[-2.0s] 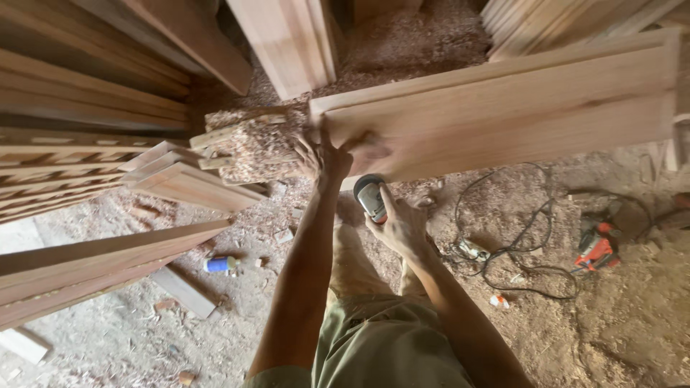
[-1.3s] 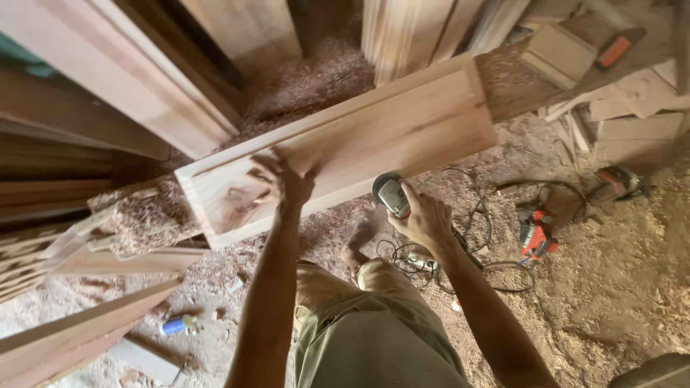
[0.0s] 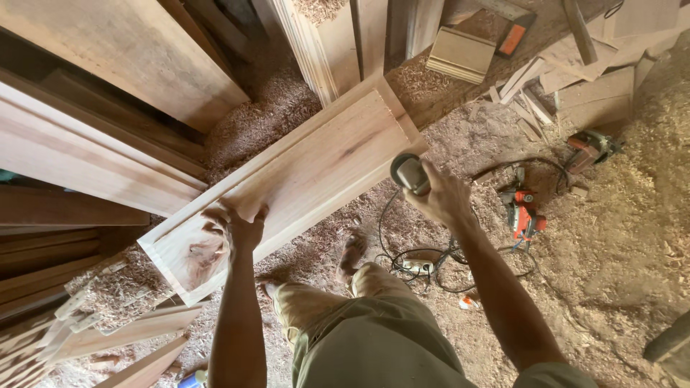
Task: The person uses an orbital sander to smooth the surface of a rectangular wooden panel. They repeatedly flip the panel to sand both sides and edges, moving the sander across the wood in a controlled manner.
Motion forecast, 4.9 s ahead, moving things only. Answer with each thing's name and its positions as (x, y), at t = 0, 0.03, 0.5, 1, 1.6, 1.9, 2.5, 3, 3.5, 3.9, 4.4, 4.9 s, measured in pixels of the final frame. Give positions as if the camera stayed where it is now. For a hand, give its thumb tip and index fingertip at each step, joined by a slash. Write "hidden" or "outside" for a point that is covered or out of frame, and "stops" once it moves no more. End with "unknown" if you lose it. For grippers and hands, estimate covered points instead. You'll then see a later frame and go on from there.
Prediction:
rectangular wooden panel: (289, 188) (288, 188) (287, 188) (300, 181) (309, 170) (317, 167) (304, 160) (287, 167) (278, 190) (222, 175) (216, 184) (228, 192)
handheld electric disc sander: (415, 179) (420, 176) (427, 177) (387, 202) (322, 240) (297, 259) (316, 252) (423, 238) (470, 237) (468, 240) (358, 267) (292, 308)
left hand: (266, 207)/(216, 200) (265, 207)/(215, 200) (267, 207)/(218, 197) (247, 219)/(216, 203) (241, 226)/(224, 202) (237, 228)/(234, 199) (211, 235)/(176, 230) (242, 275)/(204, 284) (357, 275)/(365, 281) (317, 246)/(323, 246) (261, 262)/(225, 252) (265, 260)/(230, 245)
right hand: (410, 193)/(426, 161) (412, 190)/(428, 159) (417, 188)/(435, 159) (380, 216)/(390, 182) (320, 256)/(323, 219) (298, 274)/(298, 239) (302, 261)/(321, 232) (406, 240)/(428, 224) (454, 236)/(477, 221) (453, 239)/(478, 220) (352, 281)/(361, 249) (295, 322)/(287, 289)

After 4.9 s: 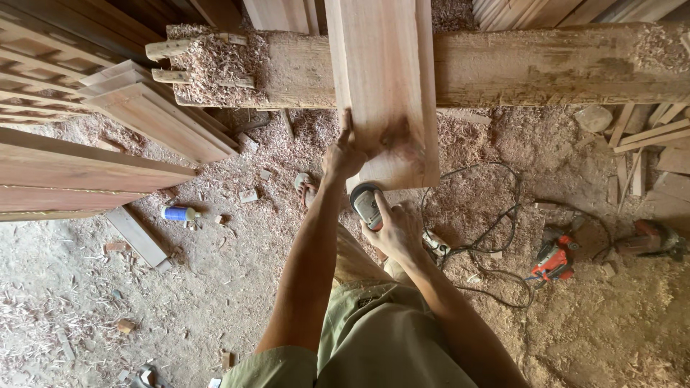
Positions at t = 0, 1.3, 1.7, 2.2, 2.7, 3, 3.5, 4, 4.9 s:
rectangular wooden panel: (383, 59) (388, 65) (391, 69) (384, 68) (387, 63) (386, 57) (386, 61) (392, 64) (405, 95)
handheld electric disc sander: (371, 210) (372, 208) (361, 216) (392, 205) (446, 215) (419, 203) (444, 212) (394, 206) (565, 274)
left hand: (366, 151)/(340, 114) (369, 145)/(351, 108) (374, 145)/(353, 107) (381, 146)/(347, 106) (372, 140)/(353, 106) (376, 142)/(352, 110) (362, 143)/(354, 109) (384, 145)/(350, 106) (434, 199)/(434, 195)
right hand: (365, 224)/(379, 190) (368, 223)/(381, 188) (354, 229)/(364, 193) (385, 217)/(404, 186) (433, 220)/(459, 200) (413, 216)/(435, 190) (434, 220)/(460, 196) (387, 219)/(407, 188) (547, 269)/(586, 263)

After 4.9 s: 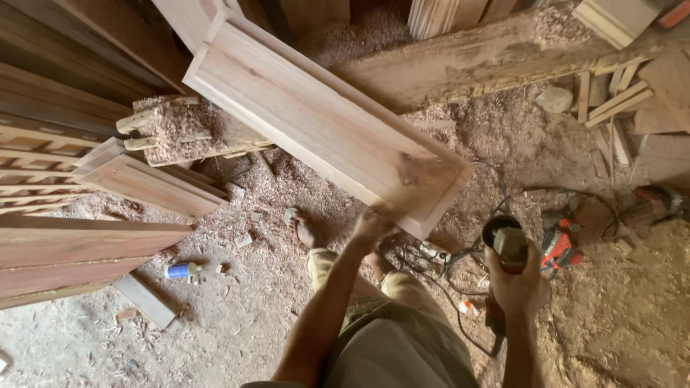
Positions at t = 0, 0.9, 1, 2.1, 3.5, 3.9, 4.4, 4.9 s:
rectangular wooden panel: (326, 124) (371, 108) (375, 107) (388, 111) (374, 105) (375, 106) (388, 109) (390, 126)
handheld electric disc sander: (509, 257) (550, 264) (548, 263) (299, 202) (252, 202) (257, 198) (318, 189) (436, 179)
left hand: (377, 211)/(379, 207) (368, 139)/(379, 142) (375, 138)/(385, 141) (259, 139)/(230, 113) (267, 132)/(242, 109) (268, 131)/(243, 109) (262, 134)/(233, 107) (256, 147)/(230, 123)
right hand: (490, 255)/(526, 241) (533, 258)/(570, 252) (531, 257)/(568, 251) (293, 213)/(308, 184) (250, 216)/(255, 180) (255, 213)/(263, 178) (314, 203)/(326, 168) (426, 191)/(448, 164)

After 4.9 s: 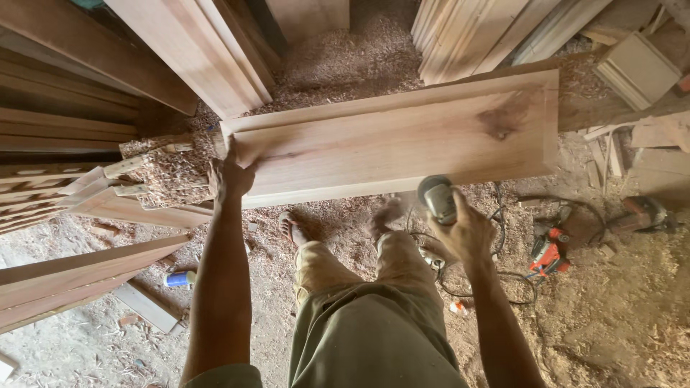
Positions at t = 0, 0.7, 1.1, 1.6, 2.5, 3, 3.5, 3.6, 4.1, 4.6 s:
rectangular wooden panel: (394, 142) (413, 132) (421, 128) (396, 147) (377, 149) (379, 150) (378, 151) (378, 151) (376, 150) (383, 145)
handheld electric disc sander: (440, 204) (353, 208) (312, 225) (410, 212) (494, 221) (516, 207) (480, 211) (489, 207) (518, 213) (476, 208)
left hand: (257, 163)/(229, 138) (321, 150)/(308, 131) (324, 150)/(319, 124) (408, 153)/(374, 121) (395, 155)/(349, 120) (394, 155)/(349, 121) (392, 153)/(348, 120) (391, 154)/(348, 120) (390, 154)/(347, 120) (391, 153)/(354, 116)
right hand: (430, 216)/(453, 189) (347, 223)/(362, 192) (291, 227)/(300, 195) (401, 228)/(423, 194) (487, 228)/(509, 205) (506, 220)/(533, 197) (472, 227)/(495, 199) (480, 221)/(504, 195) (508, 226)/(538, 203) (462, 223)/(493, 194)

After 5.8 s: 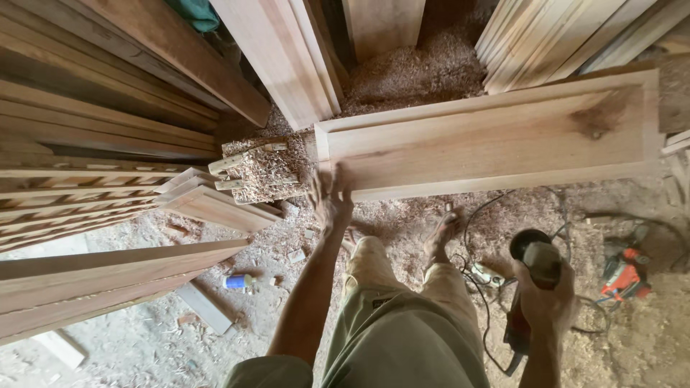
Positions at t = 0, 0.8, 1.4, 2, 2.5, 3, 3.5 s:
rectangular wooden panel: (487, 138) (470, 139) (422, 100) (460, 135) (481, 128) (468, 128) (471, 132)
handheld electric disc sander: (539, 272) (641, 309) (618, 307) (621, 304) (491, 244) (350, 221) (378, 218)
left hand: (354, 180)/(339, 161) (436, 169)/(458, 141) (410, 66)/(389, 75) (377, 141)/(352, 135) (348, 159)/(308, 146) (344, 162)/(314, 136) (337, 166)/(311, 141)
right hand: (517, 267)/(557, 257) (624, 303)/(658, 305) (604, 300)/(643, 303) (603, 294)/(646, 293) (476, 254)/(506, 232) (345, 237)/(358, 204) (374, 229)/(386, 198)

